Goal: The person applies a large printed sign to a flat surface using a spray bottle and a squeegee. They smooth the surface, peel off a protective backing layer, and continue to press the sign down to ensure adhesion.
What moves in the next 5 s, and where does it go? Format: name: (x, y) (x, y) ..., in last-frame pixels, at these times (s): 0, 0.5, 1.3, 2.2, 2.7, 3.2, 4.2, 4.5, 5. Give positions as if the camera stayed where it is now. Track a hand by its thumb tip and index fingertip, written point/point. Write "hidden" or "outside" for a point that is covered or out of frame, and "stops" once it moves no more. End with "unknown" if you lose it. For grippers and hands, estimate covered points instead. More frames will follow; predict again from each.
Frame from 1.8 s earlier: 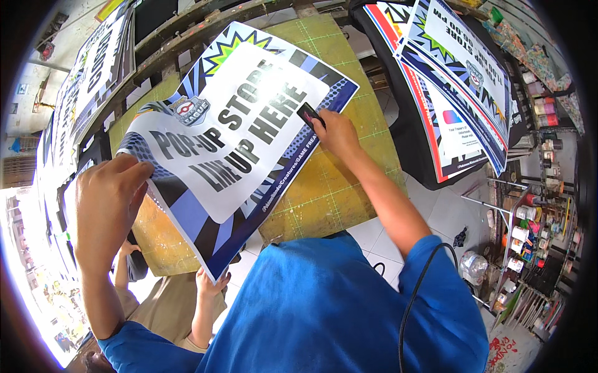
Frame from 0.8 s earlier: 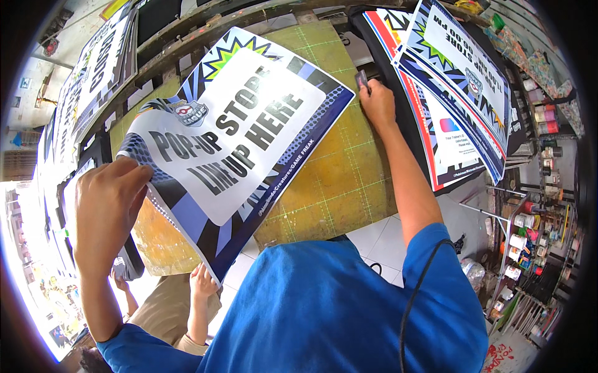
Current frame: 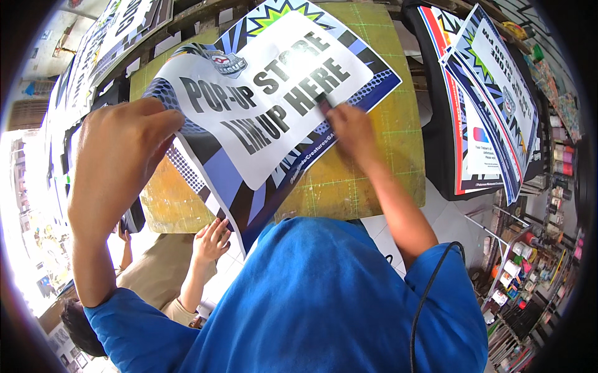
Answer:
printed pop-up store sign sheet: (263, 103) (249, 109) (264, 97) (266, 87) (265, 83) (254, 79) (270, 76) (265, 83) (257, 89)
small black squeegee card: (324, 104) (325, 82) (289, 86) (277, 72) (261, 81) (248, 67) (229, 94) (225, 100) (258, 42)
left hand: (169, 129)/(175, 115) (158, 152)/(171, 137) (183, 150)/(190, 142) (200, 147)/(206, 129) (206, 151)/(212, 132) (218, 156)/(226, 127) (214, 121)/(149, 116) (181, 139)/(157, 113) (185, 140)/(158, 104)
right hand: (335, 116)/(338, 119) (333, 91)/(339, 97) (297, 91)/(307, 96) (278, 76)/(289, 81) (265, 80)/(276, 83) (253, 63)/(252, 74) (237, 91)/(230, 102) (233, 95)/(225, 107) (260, 42)/(263, 52)

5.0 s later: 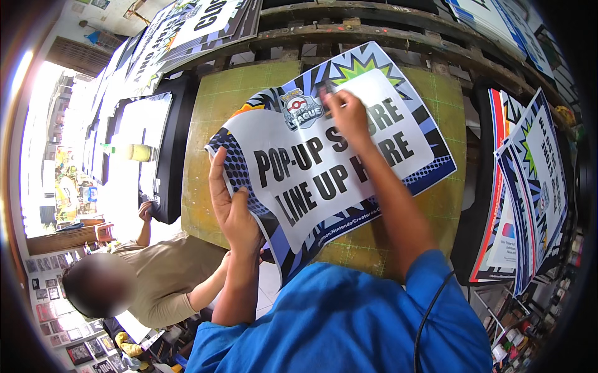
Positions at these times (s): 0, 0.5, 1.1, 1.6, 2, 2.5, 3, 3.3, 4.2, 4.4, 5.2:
printed pop-up store sign sheet: (322, 160) (314, 155) (310, 155) (309, 158) (313, 160) (319, 163) (315, 164) (313, 166) (315, 170) (318, 167) (312, 173)
small black squeegee card: (326, 95) (314, 78) (306, 84) (319, 78) (278, 96) (275, 102) (292, 96) (321, 79) (297, 122) (341, 109) (298, 156)
left hand: (245, 192)/(223, 148) (248, 198)/(216, 150) (220, 184)/(187, 160) (231, 160)/(208, 140) (227, 162)/(198, 144) (216, 163)/(208, 160) (220, 158)/(217, 146) (220, 158)/(221, 150) (233, 169)/(222, 145) (233, 170)/(223, 146) (238, 191)/(229, 154)
right hand: (328, 96)/(329, 106) (313, 80)/(320, 83) (306, 85)/(314, 89) (316, 80)/(324, 85) (280, 97)/(289, 101) (277, 104)/(284, 107) (290, 98)/(299, 102) (317, 82)/(327, 87) (300, 123)/(312, 125) (339, 107)/(349, 117) (307, 158)/(317, 159)

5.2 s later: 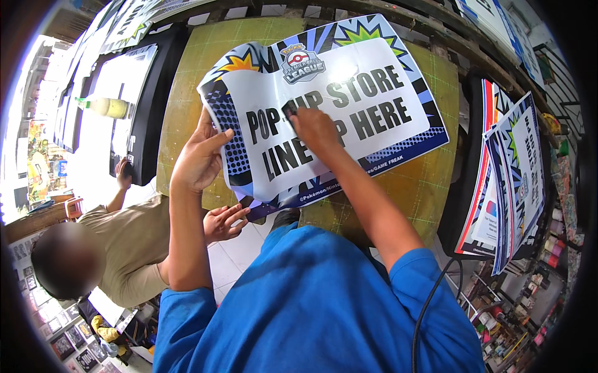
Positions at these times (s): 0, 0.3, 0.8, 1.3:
small black squeegee card: (291, 111) (365, 104) (341, 119) (333, 125)
left hand: (233, 134)/(223, 96) (233, 151)/(221, 113) (241, 153)/(229, 127) (237, 160)/(229, 137)
right hand: (300, 113)/(309, 116) (360, 106)/(369, 116) (336, 128)/(345, 136) (334, 133)/(342, 143)

